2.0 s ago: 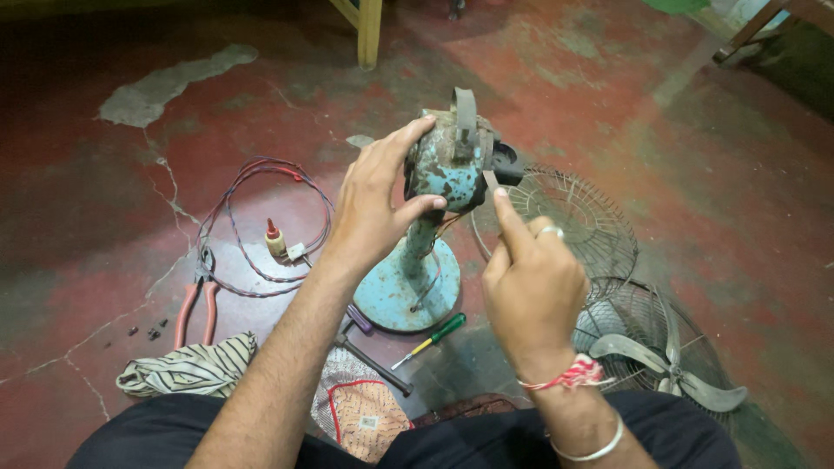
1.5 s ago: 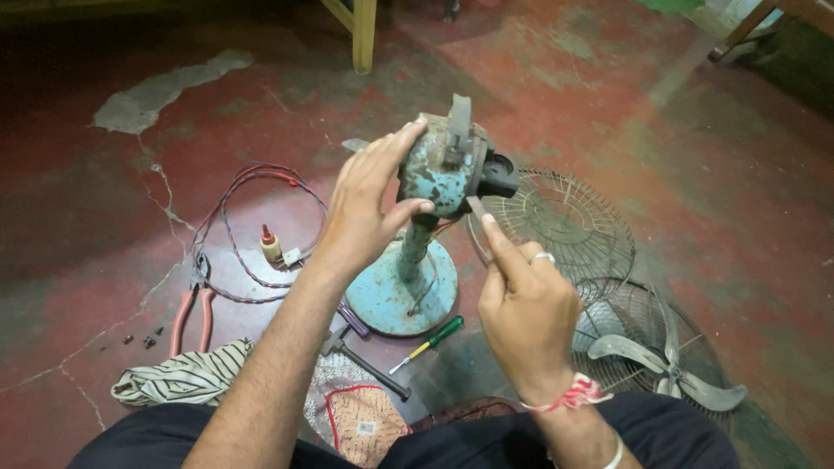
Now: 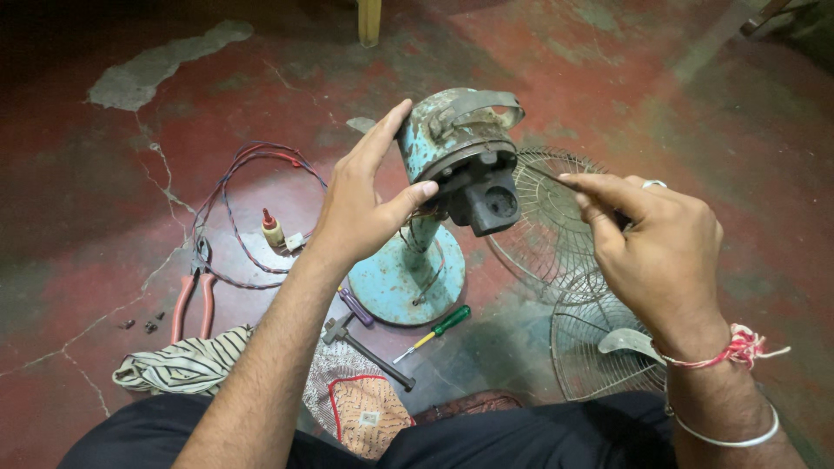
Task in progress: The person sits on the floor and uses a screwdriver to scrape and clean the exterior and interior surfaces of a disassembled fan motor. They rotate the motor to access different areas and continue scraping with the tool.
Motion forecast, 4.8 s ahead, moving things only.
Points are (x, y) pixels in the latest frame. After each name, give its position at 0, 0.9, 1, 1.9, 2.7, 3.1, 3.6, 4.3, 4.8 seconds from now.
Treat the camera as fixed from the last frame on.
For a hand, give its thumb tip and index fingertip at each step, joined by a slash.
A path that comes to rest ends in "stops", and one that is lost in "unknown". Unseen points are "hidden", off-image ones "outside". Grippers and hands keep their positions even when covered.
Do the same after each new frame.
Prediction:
flat metal scraping tool: (553, 176) (519, 203) (519, 201) (522, 190) (496, 196) (484, 218) (486, 218) (505, 219) (509, 199)
right hand: (584, 199)/(569, 178) (539, 218)/(537, 205) (537, 215)/(534, 200) (548, 189)/(527, 177) (530, 196)/(509, 190) (534, 225)/(506, 220) (533, 216)/(504, 212) (553, 205)/(512, 205) (559, 185)/(527, 196)

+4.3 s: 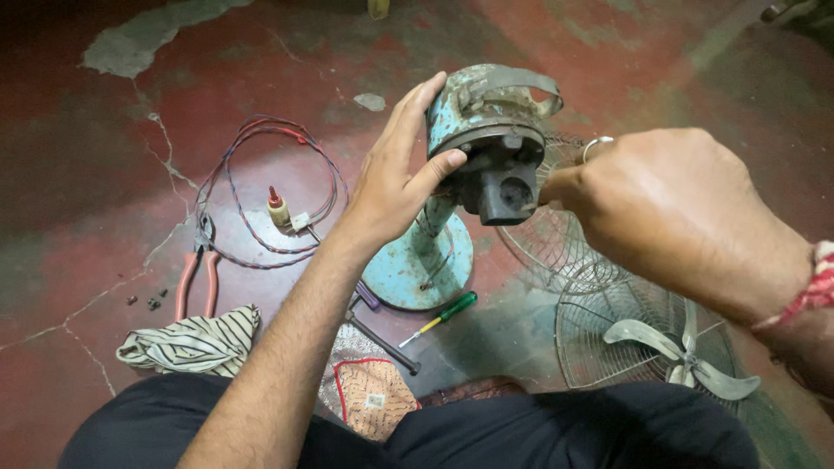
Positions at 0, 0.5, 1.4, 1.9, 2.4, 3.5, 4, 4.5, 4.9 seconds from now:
flat metal scraping tool: (533, 206) (537, 185) (540, 188) (544, 176) (549, 178) (543, 184) (542, 190) (542, 181) (540, 179)
left hand: (458, 158)/(435, 80) (470, 168)/(436, 80) (474, 166)/(432, 80) (475, 165)/(431, 79) (475, 167)/(437, 83) (475, 167)/(442, 79) (469, 166)/(438, 81) (472, 158)/(442, 74) (471, 156)/(443, 71)
right hand: (587, 193)/(541, 191) (594, 172)/(556, 182) (598, 170)/(553, 174) (584, 160)/(556, 165) (599, 168)/(563, 171) (598, 174)/(570, 172) (604, 176)/(562, 170) (573, 168)/(549, 166) (564, 179)/(553, 169)

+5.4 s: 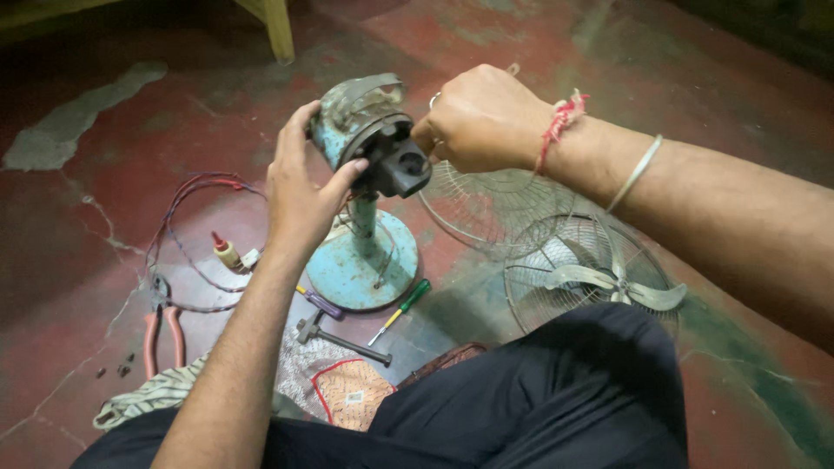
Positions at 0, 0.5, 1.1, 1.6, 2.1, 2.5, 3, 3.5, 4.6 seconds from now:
flat metal scraping tool: (425, 158) (428, 159) (433, 160) (436, 159) (435, 166) (427, 173) (427, 175) (438, 170) (431, 158)
left hand: (361, 164)/(314, 103) (360, 164)/(314, 102) (370, 163)/(316, 101) (373, 165)/(320, 101) (371, 165)/(332, 100) stops
right hand: (440, 158)/(432, 152) (441, 153)/(437, 146) (449, 153)/(436, 147) (452, 153)/(444, 147) (445, 165)/(446, 154) (434, 174)/(446, 164) (434, 173)/(446, 165) (446, 168)/(457, 161) (437, 155)/(444, 150)

